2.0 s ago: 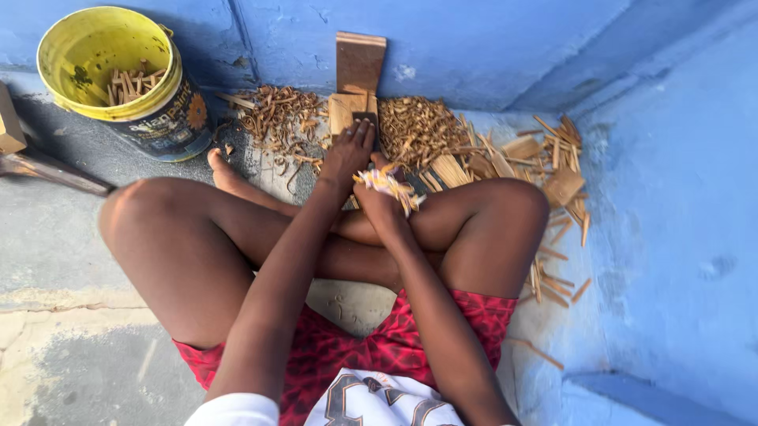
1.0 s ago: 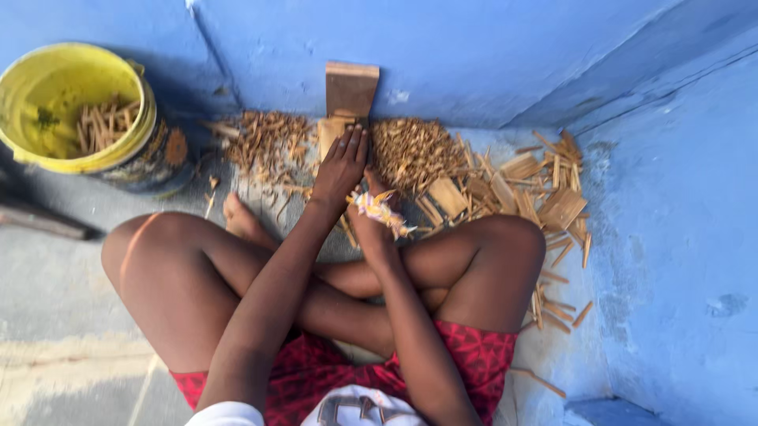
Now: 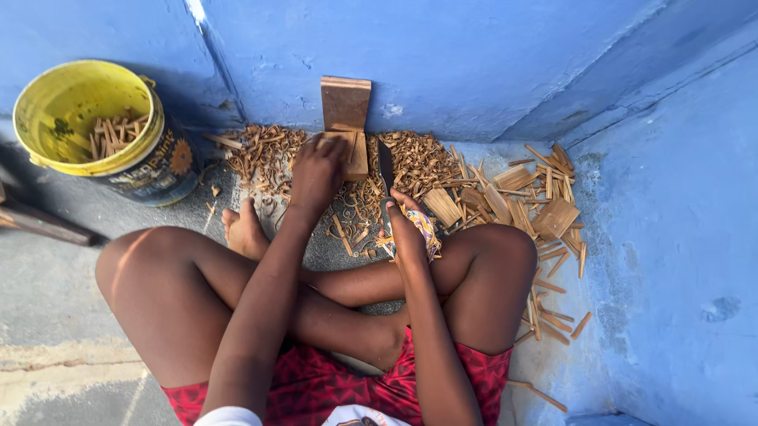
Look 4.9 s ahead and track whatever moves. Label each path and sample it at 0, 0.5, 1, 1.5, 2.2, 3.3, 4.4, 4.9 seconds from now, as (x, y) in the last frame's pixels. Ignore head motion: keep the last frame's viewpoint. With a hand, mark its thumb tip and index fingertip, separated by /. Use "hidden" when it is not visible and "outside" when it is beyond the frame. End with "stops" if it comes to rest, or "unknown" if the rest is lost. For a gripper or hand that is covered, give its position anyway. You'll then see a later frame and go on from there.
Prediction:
wide flat-bladed chisel: (388, 187) (385, 187) (375, 188) (373, 190) (367, 198) (356, 175) (353, 171) (384, 183)
left hand: (338, 159)/(341, 140) (349, 163)/(343, 157) (347, 157)/(339, 161) (344, 158)/(338, 159) (342, 189)/(339, 156) (346, 188)/(349, 157) (346, 190)/(358, 155) (343, 168)/(335, 148)
right hand: (390, 202)/(388, 190) (385, 201)/(386, 190) (374, 205)/(374, 194) (372, 207)/(376, 196) (373, 229)/(374, 203) (350, 218)/(357, 193) (354, 211)/(360, 184) (384, 216)/(387, 190)

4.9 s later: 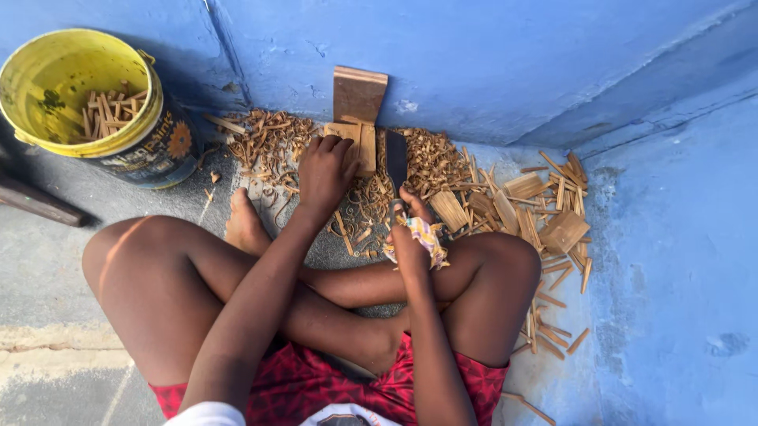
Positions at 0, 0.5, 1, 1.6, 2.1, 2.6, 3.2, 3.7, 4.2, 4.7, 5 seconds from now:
wide flat-bladed chisel: (397, 181) (386, 191) (378, 192) (377, 194) (372, 198) (366, 186) (359, 164) (368, 166) (406, 175) (378, 184) (387, 184)
left hand: (355, 163)/(349, 141) (356, 154)/(353, 147) (356, 157)/(350, 155) (352, 158)/(349, 156) (352, 184)/(360, 162) (362, 207)/(370, 161) (349, 184)/(363, 141) (356, 172)/(360, 135) (357, 163)/(353, 143) (351, 154)/(347, 140) (355, 156)/(348, 143)
right hand: (394, 215)/(400, 188) (385, 215)/(389, 199) (381, 214)/(384, 197) (384, 224)/(385, 201) (378, 236)/(380, 207) (371, 220)/(372, 201) (363, 199)/(367, 176) (366, 198)/(376, 172) (404, 194)/(406, 181) (381, 206)/(384, 190) (391, 215)/(393, 192)

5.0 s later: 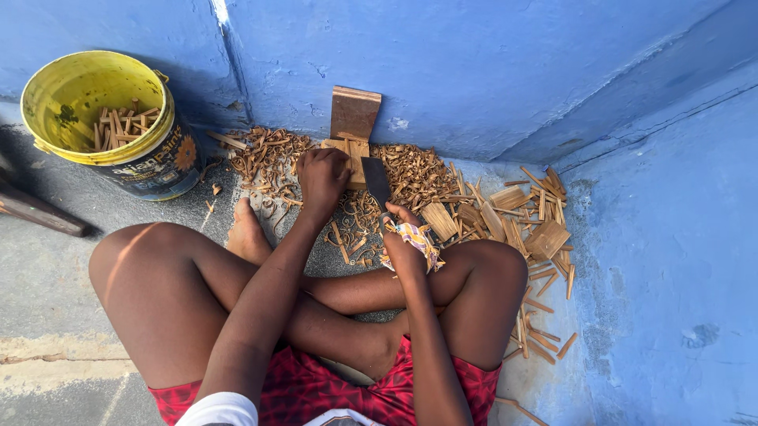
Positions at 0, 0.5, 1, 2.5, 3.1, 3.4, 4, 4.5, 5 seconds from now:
wide flat-bladed chisel: (381, 199) (376, 204) (372, 207) (392, 204) (368, 211) (359, 207) (353, 179) (377, 182) (372, 193)
left hand: (351, 172)/(345, 160) (352, 177)/(345, 156) (342, 189)/(341, 160) (353, 178)/(343, 164) (340, 176)/(332, 160) (339, 203)/(342, 164) (346, 182)/(361, 156) (344, 168)/(330, 140) (347, 168)/(337, 165)
right hand: (385, 227)/(387, 206) (387, 239)/(385, 212) (381, 237)/(381, 212) (388, 216)/(391, 208) (368, 231)/(374, 214) (361, 234)/(365, 212) (349, 214)/(353, 194) (375, 202)/(377, 189) (373, 215)/(379, 200)

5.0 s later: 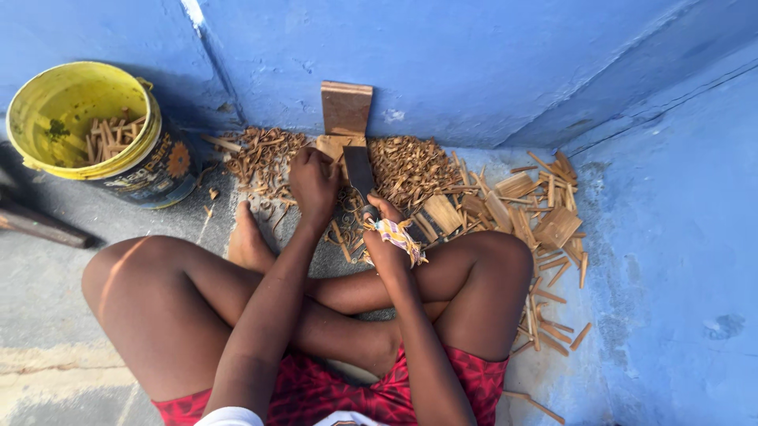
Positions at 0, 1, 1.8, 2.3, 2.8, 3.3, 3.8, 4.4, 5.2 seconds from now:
wide flat-bladed chisel: (364, 191) (365, 182) (355, 189) (337, 166) (337, 176) (336, 175) (368, 180) (352, 177) (373, 181)
small wooden stick: (332, 145) (320, 129) hidden hidden hidden hidden hidden hidden hidden
small wooden stick: hidden hidden hidden hidden hidden (450, 165) (342, 118) (326, 124) (326, 131)
left hand: (337, 166)/(326, 163) (308, 136)/(306, 118) (171, 127)/(113, 103) (410, 176)/(416, 166) (442, 190)/(441, 186) (448, 164)/(453, 159) (324, 131)/(329, 121) (314, 135)/(308, 120) (336, 151)/(325, 127)
right hand: (366, 213)/(371, 197) (369, 207)/(372, 191) (349, 231)/(356, 197) (332, 229)/(339, 214) (330, 241)/(335, 224) (335, 238)/(339, 216) (365, 208)/(370, 190) (349, 213)/(356, 192) (369, 209)/(376, 190)

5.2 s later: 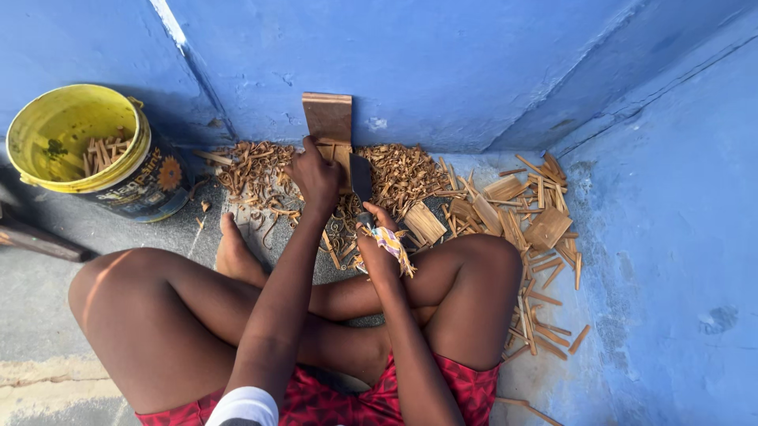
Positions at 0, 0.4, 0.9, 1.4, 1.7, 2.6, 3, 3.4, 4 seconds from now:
wide flat-bladed chisel: (362, 195) (366, 197) (344, 209) (340, 183) (348, 182) (348, 207) (354, 207) (358, 205) (349, 210)
small wooden stick: (313, 148) (315, 149) (331, 159) hidden hidden hidden hidden (328, 160) (338, 155)
left hand: (326, 166)/(314, 143) (324, 149)/(311, 144) (322, 205)/(326, 176) (332, 184)/(337, 155) (317, 191)/(313, 154) (325, 181)/(319, 175) (330, 187)/(320, 166) (331, 180)/(323, 151) (322, 180)/(314, 145)
right hand: (359, 223)/(366, 204) (367, 237)/(367, 208) (348, 244)/(349, 216) (337, 220)/(342, 191) (349, 217)/(354, 190) (354, 236)/(354, 214) (359, 234)/(360, 215) (363, 234)/(362, 213) (355, 235)/(356, 216)

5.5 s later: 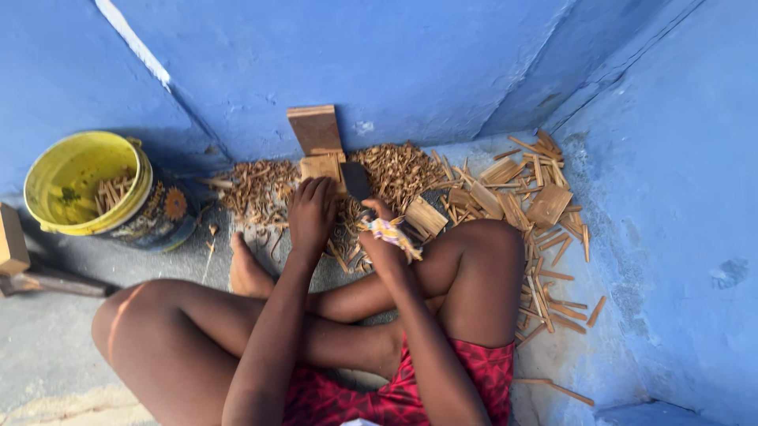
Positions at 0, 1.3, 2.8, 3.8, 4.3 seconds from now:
wide flat-bladed chisel: (361, 196) (351, 205) (363, 201) (315, 158) (314, 153)
left hand: (332, 199)/(327, 179) (327, 185)/(322, 183) (336, 188)/(328, 177) (291, 187)/(290, 164) (287, 187)/(286, 163)
right hand: (367, 227)/(365, 202) (366, 241)/(360, 213) (379, 228)/(377, 202) (327, 126)/(320, 108) (332, 118)/(317, 99)

